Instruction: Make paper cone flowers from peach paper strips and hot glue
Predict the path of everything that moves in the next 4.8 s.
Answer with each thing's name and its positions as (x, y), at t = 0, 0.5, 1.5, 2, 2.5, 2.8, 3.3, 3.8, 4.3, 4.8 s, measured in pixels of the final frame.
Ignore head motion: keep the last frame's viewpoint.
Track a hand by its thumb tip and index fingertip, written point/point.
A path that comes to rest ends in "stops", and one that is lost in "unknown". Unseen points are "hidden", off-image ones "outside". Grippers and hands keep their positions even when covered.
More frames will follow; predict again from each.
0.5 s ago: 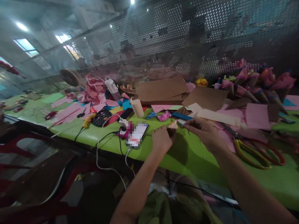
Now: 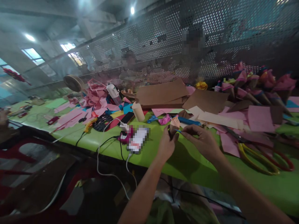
left hand: (179, 134)/(173, 127) (179, 139)/(172, 130) (174, 130)/(176, 132) unknown

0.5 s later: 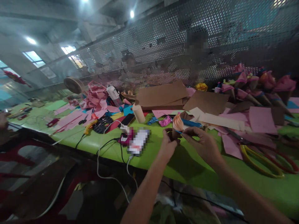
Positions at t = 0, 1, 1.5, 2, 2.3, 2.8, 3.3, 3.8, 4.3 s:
thin twisted blue strip: (180, 133) (177, 133) (177, 134) stops
left hand: (181, 141)/(173, 132) (175, 132)/(177, 134) unknown

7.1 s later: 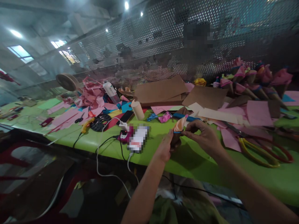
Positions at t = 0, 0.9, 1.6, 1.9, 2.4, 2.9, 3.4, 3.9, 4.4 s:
left hand: (173, 126)/(182, 136) (172, 126)/(182, 138) (169, 125)/(183, 141) (170, 125)/(182, 142) (171, 125)/(182, 142) (177, 131)/(175, 128) (179, 133)/(173, 127) (179, 134)/(172, 128) (179, 135)/(174, 129)
right hand: (181, 131)/(187, 132) (185, 128)/(190, 132) (181, 131)/(188, 133) (181, 131)/(188, 134) (180, 133)/(177, 131) (186, 128)/(184, 120) (184, 130)/(185, 126) (183, 129)/(183, 128) (182, 129)/(183, 130)

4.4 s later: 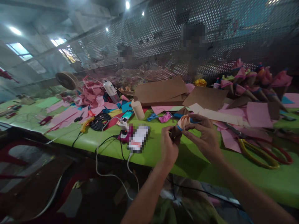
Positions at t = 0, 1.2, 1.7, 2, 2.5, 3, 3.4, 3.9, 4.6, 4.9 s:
brown paper cone with peach petals: (180, 127) (180, 127) (181, 126) (181, 126) (181, 126) (178, 126) (181, 126) (180, 129) (188, 138) (188, 138)
crumpled blue ribbon bunch: (153, 116) (153, 116) (153, 116) (153, 116) (153, 116) (153, 116) (153, 116) (153, 117) (165, 117) (181, 127)
left hand: (179, 135)/(175, 129) (182, 133)/(175, 130) (181, 132)/(176, 130) (180, 131)/(177, 132) (178, 130)/(179, 134) (171, 127)/(182, 137) (177, 130)/(183, 138) (154, 121)/(154, 118) (159, 120)/(163, 116) (172, 128)/(176, 125)
right hand: (183, 129)/(184, 130) (185, 128)/(188, 127) (186, 126)/(191, 126) (186, 125)/(192, 127) (188, 123)/(193, 127) (187, 125)/(189, 120) (181, 132)/(181, 126) (180, 133)/(182, 127) (186, 126)/(183, 123) (184, 128)/(182, 121)

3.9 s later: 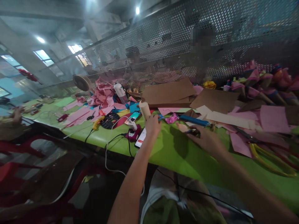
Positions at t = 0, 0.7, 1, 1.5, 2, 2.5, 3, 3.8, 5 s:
brown paper cone with peach petals: (187, 130) (194, 139) stops
crumpled blue ribbon bunch: (160, 117) (171, 118) (186, 127) (188, 130) (186, 129) (186, 131) (183, 128) (181, 129) (165, 116)
thin twisted ribbon strip: hidden hidden hidden hidden hidden hidden hidden (189, 130) (198, 124)
left hand: (160, 121)/(160, 119) (165, 121)/(169, 117) (178, 128)/(183, 126) (190, 135)/(188, 128) (186, 130)/(184, 130) (185, 130)/(184, 130) (187, 129)/(185, 128) (187, 130)/(185, 128) (169, 115)/(169, 115)
right hand: (186, 134)/(188, 128) (193, 127)/(189, 124) (190, 129)/(188, 122) (190, 128)/(190, 127) (188, 130)/(188, 128) (190, 130)/(189, 128) (190, 129)/(190, 131) (190, 129)/(191, 130) (200, 124)/(202, 125)

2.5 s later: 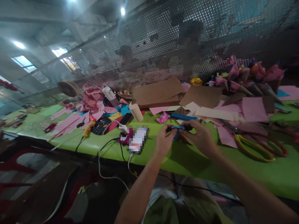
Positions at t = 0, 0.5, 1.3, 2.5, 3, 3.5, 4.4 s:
crumpled blue ribbon bunch: (176, 130) (173, 128) (171, 129) (155, 116) (157, 122) stops
thin twisted ribbon strip: hidden hidden (179, 129) (186, 122) (182, 122) (183, 122) (181, 122)
left hand: (176, 129)/(174, 129) (177, 128)/(176, 127) (177, 129)/(175, 127) (159, 116)/(160, 115) (175, 120)/(178, 118) (182, 124)/(184, 124) (178, 122)/(178, 124)
right hand: (180, 129)/(179, 127) (179, 128)/(180, 129) (180, 128)/(181, 128) (188, 122)/(190, 123) (187, 123)/(189, 122) (186, 122)/(189, 123) (187, 122)/(182, 119)

